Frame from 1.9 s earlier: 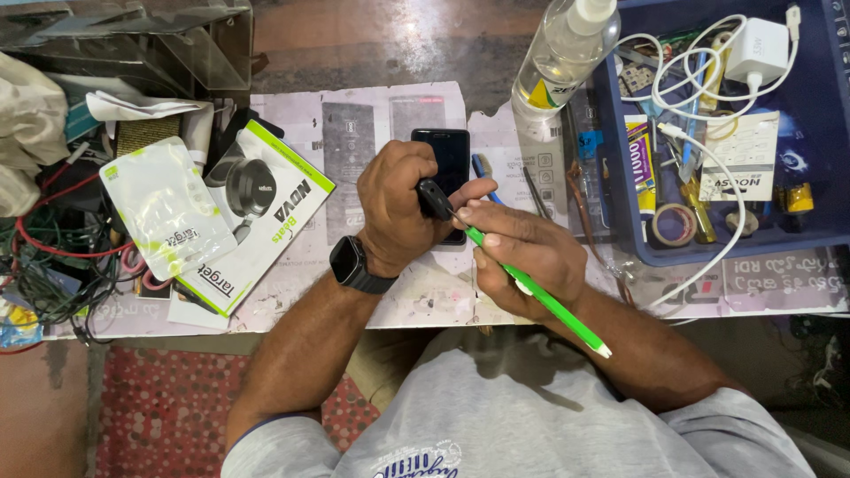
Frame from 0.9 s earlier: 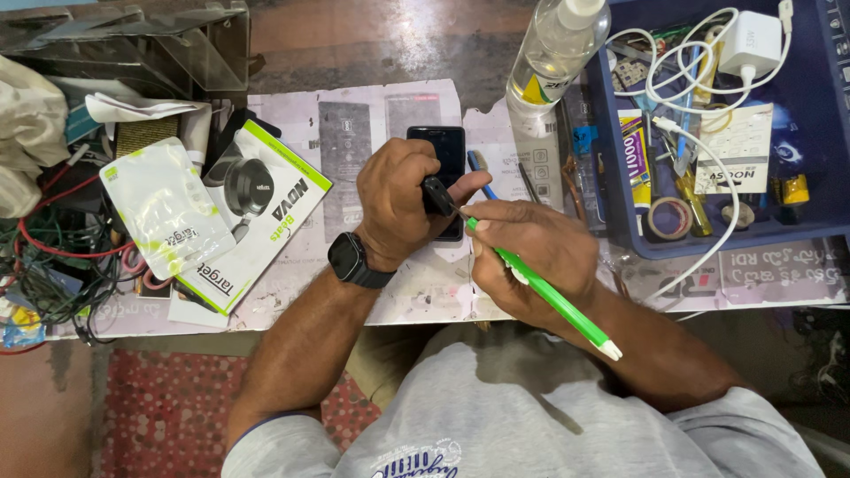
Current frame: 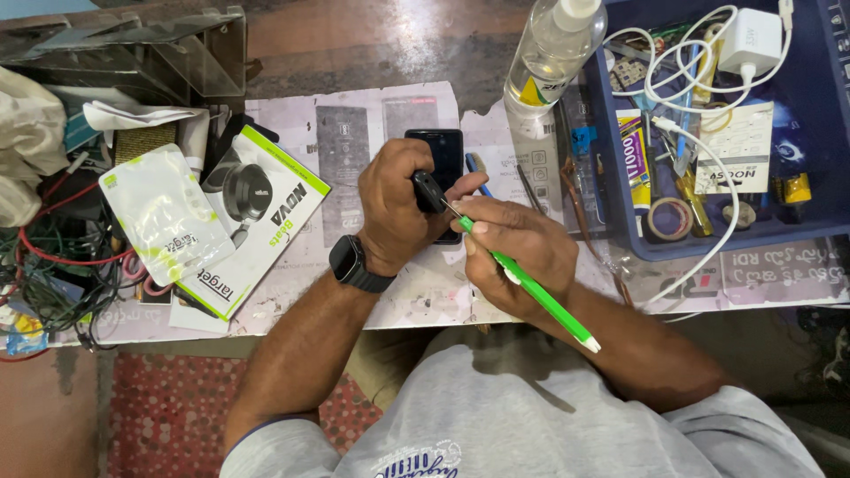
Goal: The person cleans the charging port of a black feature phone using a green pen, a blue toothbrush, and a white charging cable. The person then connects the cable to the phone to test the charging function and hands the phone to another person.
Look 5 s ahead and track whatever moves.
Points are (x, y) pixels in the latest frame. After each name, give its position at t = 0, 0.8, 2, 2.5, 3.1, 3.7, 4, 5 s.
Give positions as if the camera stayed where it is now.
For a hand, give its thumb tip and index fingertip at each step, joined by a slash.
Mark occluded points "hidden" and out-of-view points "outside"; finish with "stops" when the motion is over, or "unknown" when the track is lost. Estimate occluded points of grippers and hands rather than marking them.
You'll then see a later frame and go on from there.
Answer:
black feature phone: (429, 191) (435, 191) (433, 190) (430, 189) (435, 190) (439, 195) (436, 194) (393, 172)
green pen-like tool: (525, 280) (537, 277) (535, 275) (535, 274) (539, 274) (547, 278) (545, 276) (625, 227)
left hand: (483, 179)/(426, 160) (482, 172)/(432, 158) (482, 171)/(429, 158) (481, 171)/(428, 158) (481, 171)/(430, 159) (482, 172)/(436, 163) (481, 169)/(435, 161) (436, 137)/(391, 138)
right hand: (471, 236)/(484, 225) (477, 232)/(487, 222) (473, 229)/(488, 219) (472, 229)/(487, 219) (473, 226)/(486, 219) (478, 232)/(493, 223) (480, 231)/(490, 221) (550, 229)/(569, 154)

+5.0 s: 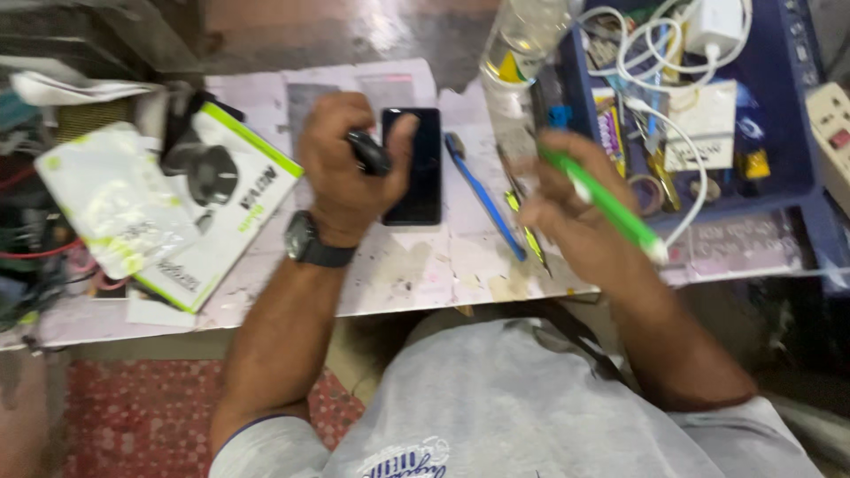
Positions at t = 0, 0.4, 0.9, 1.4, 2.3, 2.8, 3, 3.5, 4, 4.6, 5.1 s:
black feature phone: (368, 151) (360, 149) (374, 146) (393, 150) (408, 171) (407, 167) (410, 170) (415, 169) (411, 167) (414, 161) (419, 160)
green pen-like tool: (600, 199) (556, 234) (541, 214) (531, 177) (526, 154) stops
blue toothbrush: (485, 197) (485, 197) (485, 197) (485, 197) (483, 174) (466, 197) (464, 194) (460, 205) (457, 188) (441, 185) (442, 187)
left hand: (412, 116)/(365, 115) (406, 112)/(360, 113) (416, 115)/(377, 113) (426, 122)/(393, 117) (435, 147)/(415, 135) (435, 154)/(422, 135) (435, 159)/(423, 141) (435, 160)/(426, 142) stops
right hand: (525, 208)/(543, 135) (603, 344)/(534, 175) (546, 210)/(505, 193) (560, 208)/(544, 163) (490, 182)/(496, 171) (502, 216)/(468, 193) (504, 211)/(464, 195) (496, 217)/(453, 203) (480, 205)/(458, 180) (468, 206)/(443, 182) (471, 204)/(445, 183)

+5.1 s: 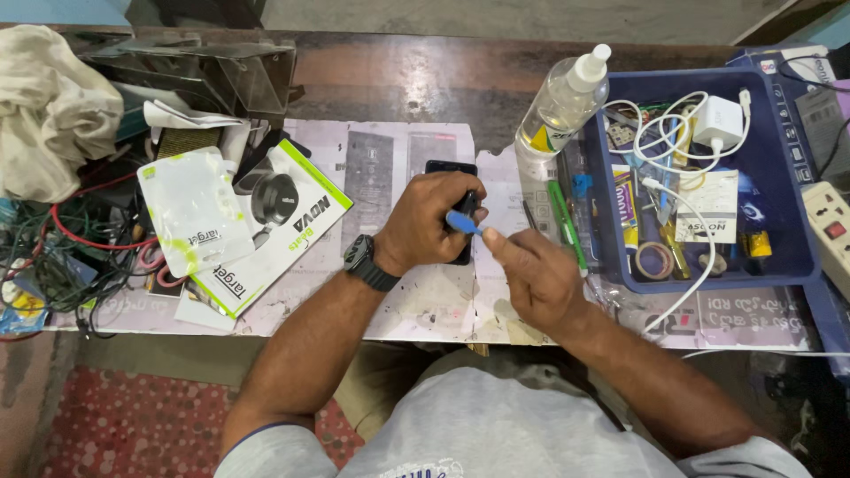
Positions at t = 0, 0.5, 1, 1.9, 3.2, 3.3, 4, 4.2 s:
blue toothbrush: (483, 232) (483, 235) (502, 236) (500, 237) (514, 229) (500, 235) (510, 229) (486, 229)
right hand: (505, 251)/(489, 229) (504, 250)/(487, 229) (535, 258)/(506, 232) (528, 254)/(502, 232) (537, 245)/(515, 220) (530, 254)/(504, 232) (522, 247)/(512, 220) (494, 246)/(484, 215)

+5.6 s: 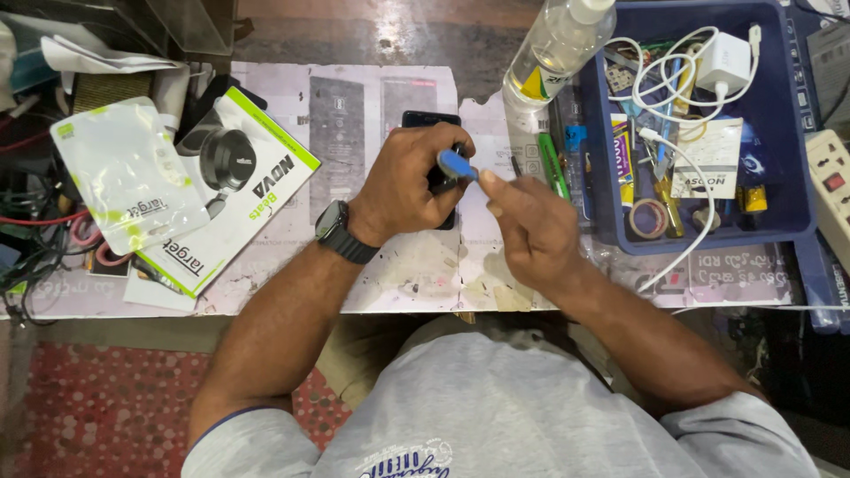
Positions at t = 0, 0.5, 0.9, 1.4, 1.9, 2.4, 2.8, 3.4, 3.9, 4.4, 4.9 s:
blue toothbrush: (479, 178) (477, 190) (478, 183) (496, 156) (475, 189) (475, 189) (477, 188) (675, 233) (504, 191) (496, 187) (497, 193)
right hand: (487, 192)/(474, 159) (483, 202)/(473, 171) (486, 201)/(474, 173) (506, 181)/(497, 141) (485, 200)/(468, 167) (489, 202)/(474, 171) (485, 203)/(473, 171) (615, 221)/(637, 185) (528, 212)/(509, 186) (518, 206)/(502, 181) (518, 208)/(499, 184)

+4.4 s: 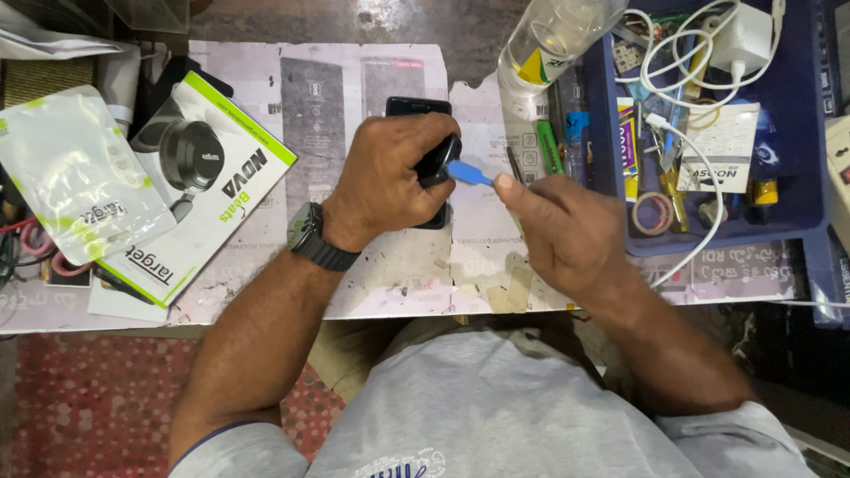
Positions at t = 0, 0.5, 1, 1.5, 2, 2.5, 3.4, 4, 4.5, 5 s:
blue toothbrush: (494, 183) (495, 189) (491, 182) (486, 189) (487, 191) (491, 182) (488, 183) (489, 178) (482, 189) (504, 159)
left hand: (451, 172)/(458, 136) (453, 168)/(454, 138) (449, 172)/(455, 139) (456, 169)/(455, 137) (451, 169)/(452, 139) (448, 169)/(453, 138) (447, 168)/(455, 131) (445, 166)/(452, 129) (453, 150)/(452, 130) (455, 156)/(455, 129)
right hand: (517, 203)/(501, 179) (517, 205)/(498, 181) (512, 203)/(495, 179) (509, 207)/(493, 180) (506, 205)/(490, 181) (510, 205)/(493, 176) (508, 202)/(493, 177) (511, 200)/(492, 170) (509, 208)/(487, 183) (524, 183)/(506, 150)

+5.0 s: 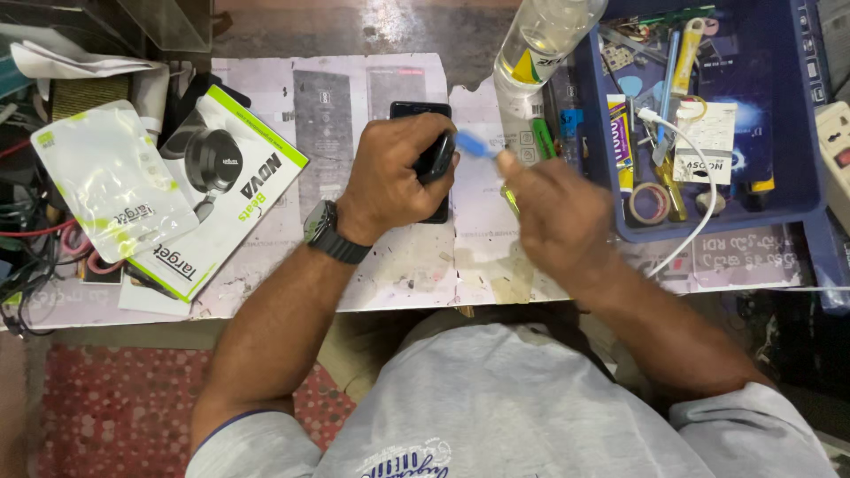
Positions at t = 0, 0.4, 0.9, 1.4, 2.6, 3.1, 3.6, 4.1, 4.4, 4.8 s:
black feature phone: (436, 155) (434, 153) (434, 152) (429, 157) (435, 164) (432, 168) (431, 165) (431, 161) (408, 137) (405, 136)
blue toothbrush: (497, 157) (467, 182) (469, 175) (471, 183) (480, 188) (499, 189) (495, 192) (473, 193) (507, 139) (484, 165)
left hand: (453, 158)/(451, 133) (453, 155)/(450, 133) (448, 159)/(449, 132) (447, 163)/(448, 137) (455, 166)/(456, 141) (457, 158)/(459, 141) (454, 160)/(456, 143) (461, 160)/(455, 143) (438, 124)/(428, 118) (440, 118)/(427, 121)
right hand: (519, 179)/(496, 147) (489, 198)/(467, 173) (486, 195)/(472, 166) (493, 197)/(473, 168) (507, 207)/(485, 181) (511, 209)/(504, 180) (504, 213)/(500, 185) (491, 213)/(477, 186) (528, 186)/(518, 129) (601, 157)/(607, 123)

